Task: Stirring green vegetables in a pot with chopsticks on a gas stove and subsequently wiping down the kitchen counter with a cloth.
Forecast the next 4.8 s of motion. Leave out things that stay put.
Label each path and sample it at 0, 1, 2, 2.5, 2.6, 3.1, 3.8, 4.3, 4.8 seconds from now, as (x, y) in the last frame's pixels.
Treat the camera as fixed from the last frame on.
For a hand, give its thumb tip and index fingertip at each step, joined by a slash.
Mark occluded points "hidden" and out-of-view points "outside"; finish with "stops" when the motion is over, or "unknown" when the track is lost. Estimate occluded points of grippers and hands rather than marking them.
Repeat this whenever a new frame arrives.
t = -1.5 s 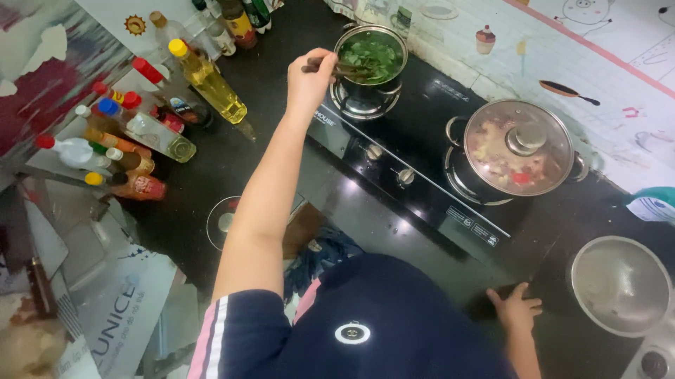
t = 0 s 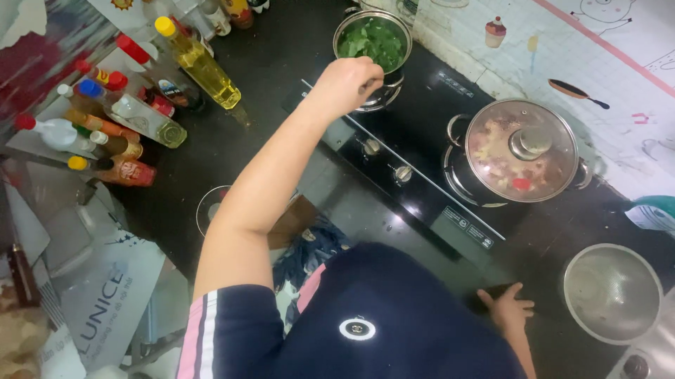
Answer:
dark wooden chopsticks: (365, 82) (342, 42) (341, 34) (361, 45) (360, 50) (347, 46) (346, 37) (360, 39) (354, 44)
left hand: (379, 81)/(376, 78) (358, 31)/(356, 30) (351, 24)/(351, 23) (380, 38)/(379, 33) (382, 45)/(382, 41) (363, 42)/(361, 41) (356, 19)/(353, 23) (381, 31)/(377, 28) (372, 37)/(369, 38)

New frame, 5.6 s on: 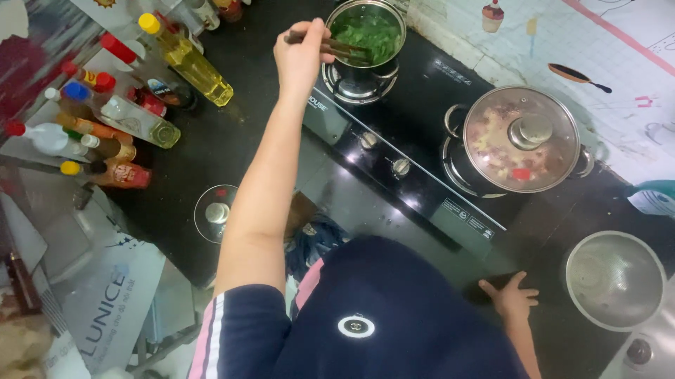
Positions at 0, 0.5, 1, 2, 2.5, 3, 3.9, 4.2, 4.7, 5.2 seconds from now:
dark wooden chopsticks: (332, 46) (345, 29) (359, 63) (331, 51) (346, 56) (324, 30) (321, 54) (324, 58) (338, 55) (330, 47)
left hand: (318, 21)/(326, 31) (343, 2)/(344, 6) (368, 79)/(368, 80) (353, 52)/(351, 48) (365, 51)/(361, 50) (341, 16)/(336, 25) (346, 42)/(341, 39) (343, 45)/(339, 43) (361, 39)/(358, 37) (347, 37)/(344, 34)

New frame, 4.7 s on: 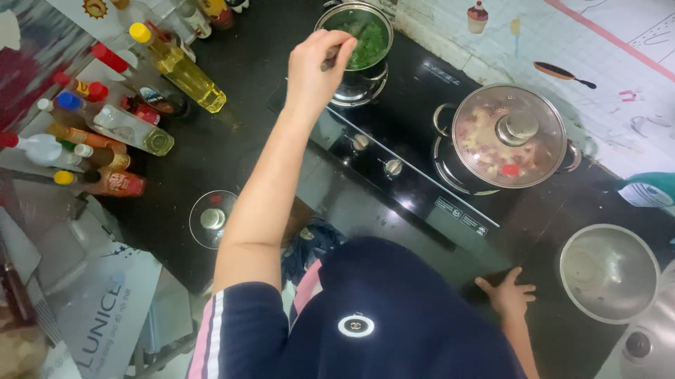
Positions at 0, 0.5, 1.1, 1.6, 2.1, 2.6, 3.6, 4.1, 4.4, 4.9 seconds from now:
dark wooden chopsticks: (331, 57) (323, 49) (305, 37) (322, 31) (321, 38) (313, 36) (331, 44) (337, 47) (326, 30) (316, 16)
left hand: (354, 41)/(351, 39) (339, 40)/(337, 37) (323, 24)/(320, 25) (337, 16)/(334, 15) (337, 26)/(335, 26) (328, 23)/(325, 24) (347, 37)/(346, 37) (355, 37)/(355, 34) (338, 14)/(335, 12) (334, 3)/(327, 8)

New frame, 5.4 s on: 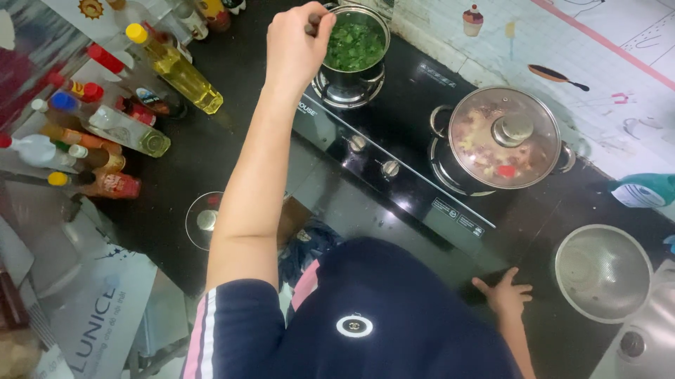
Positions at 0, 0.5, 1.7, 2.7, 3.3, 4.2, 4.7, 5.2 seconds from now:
dark wooden chopsticks: (314, 26) (315, 33) (337, 43) (327, 34) (316, 24) (327, 38) (329, 44) (320, 26)
left hand: (334, 16)/(328, 17) (337, 25)/(334, 22) (347, 24)/(343, 22) outside (333, 14)/(326, 17) (348, 30)/(346, 29) (353, 38)/(352, 36) (336, 15)/(332, 14)

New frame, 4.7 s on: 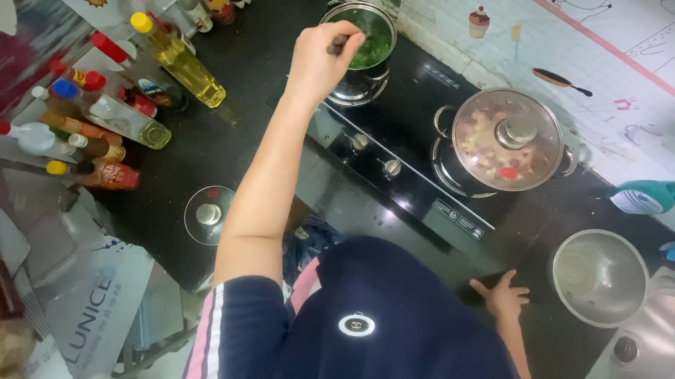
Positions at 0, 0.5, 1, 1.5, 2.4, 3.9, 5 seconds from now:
dark wooden chopsticks: (339, 44) (330, 26) (312, 30) (224, 114) (193, 257) (297, 73) (298, 250)
small glass pot lid: (209, 215) (209, 215) (209, 215) (209, 215) (244, 192) (381, 31) (399, 47)
left hand: (363, 39)/(362, 36) (347, 15)/(343, 14) (338, 15)/(331, 19) (202, 71)/(190, 88) (246, 189)/(232, 176) (375, 25)/(363, 11) (362, 221)/(352, 221)

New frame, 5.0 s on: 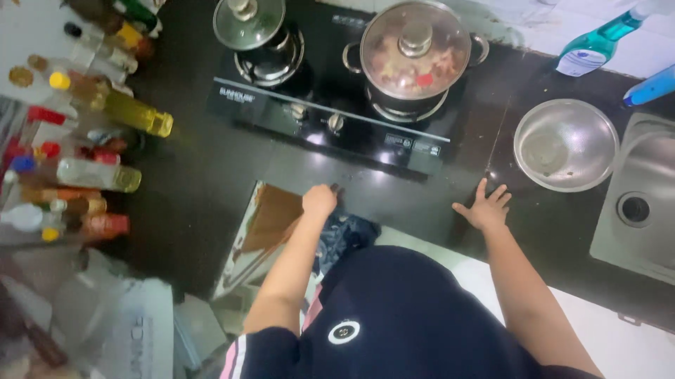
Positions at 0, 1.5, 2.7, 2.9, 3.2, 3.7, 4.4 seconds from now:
dark wooden chopsticks: (285, 238) hidden (286, 239) (286, 239) (291, 243) (285, 246) (298, 241)
steel colander bowl: (565, 145) (565, 145) (565, 145) (565, 145) (549, 145) (615, 176) (674, 228)
silver stove knob: (335, 123) (325, 113) (307, 116) stops
left hand: (332, 189)/(325, 193) (329, 110)/(320, 119) (360, 215)/(344, 179) (360, 215)/(344, 180) (361, 220)/(344, 185) (362, 219)/(344, 185) (374, 217)/(355, 182)
right hand: (454, 205)/(487, 179) (460, 216)/(492, 193) (498, 216)/(524, 197) (526, 199)/(555, 177) (521, 190)/(528, 177) (616, 185)/(609, 184) outside

